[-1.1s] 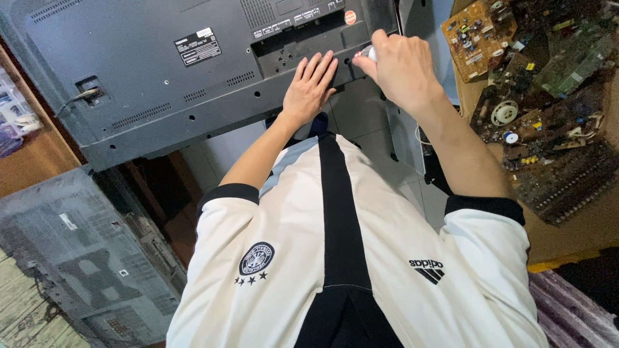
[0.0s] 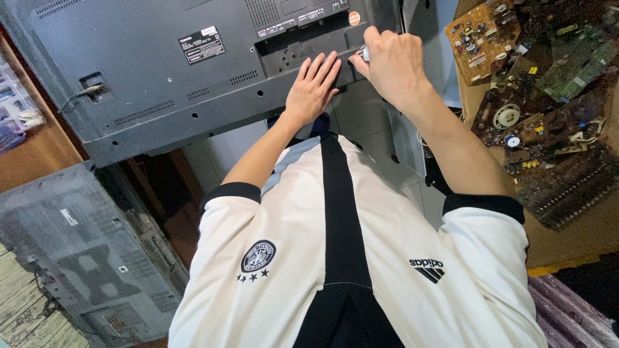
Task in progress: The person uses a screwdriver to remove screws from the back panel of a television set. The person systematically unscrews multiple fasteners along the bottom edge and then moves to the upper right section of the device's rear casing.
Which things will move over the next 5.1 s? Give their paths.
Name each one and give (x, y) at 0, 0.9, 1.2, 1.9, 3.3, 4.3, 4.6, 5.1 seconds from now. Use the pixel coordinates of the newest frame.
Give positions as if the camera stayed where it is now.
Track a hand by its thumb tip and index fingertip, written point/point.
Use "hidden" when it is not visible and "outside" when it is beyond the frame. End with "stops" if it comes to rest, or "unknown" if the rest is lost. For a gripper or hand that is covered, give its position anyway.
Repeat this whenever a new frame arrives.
screwdriver with white handle: (364, 54) (359, 56) (353, 63) (365, 50) (366, 48) (364, 51) (365, 42) (360, 45)
left hand: (338, 89)/(339, 62) (338, 90)/(339, 62) (338, 89)/(340, 62) (362, 72)/(370, 44) (358, 62)/(374, 36) (369, 66)/(373, 39) (360, 58)/(366, 34) (350, 63)/(363, 34)
right hand: (351, 57)/(375, 48) (355, 65)/(371, 47) (355, 67)/(360, 52) (347, 52)/(379, 46) (360, 57)/(376, 43) (364, 60)/(373, 40) (352, 53)/(383, 42) (347, 60)/(374, 42)

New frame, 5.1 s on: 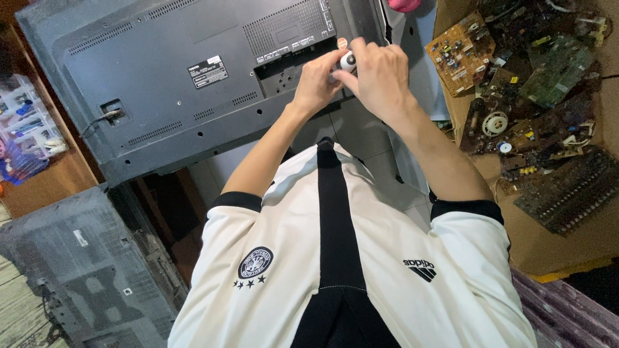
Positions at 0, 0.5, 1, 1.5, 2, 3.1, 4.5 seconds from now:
left hand: (340, 79)/(348, 53) (341, 81)/(353, 57) (347, 79)/(354, 53) (349, 79)/(359, 52) (350, 81)/(359, 53) (345, 80)/(358, 58) (349, 75)/(358, 44)
right hand: (334, 75)/(357, 57) (340, 78)/(356, 53) (351, 71)/(346, 44) (348, 73)/(358, 57) (348, 74)/(355, 56) (347, 73)/(351, 56) (348, 63)/(361, 50)

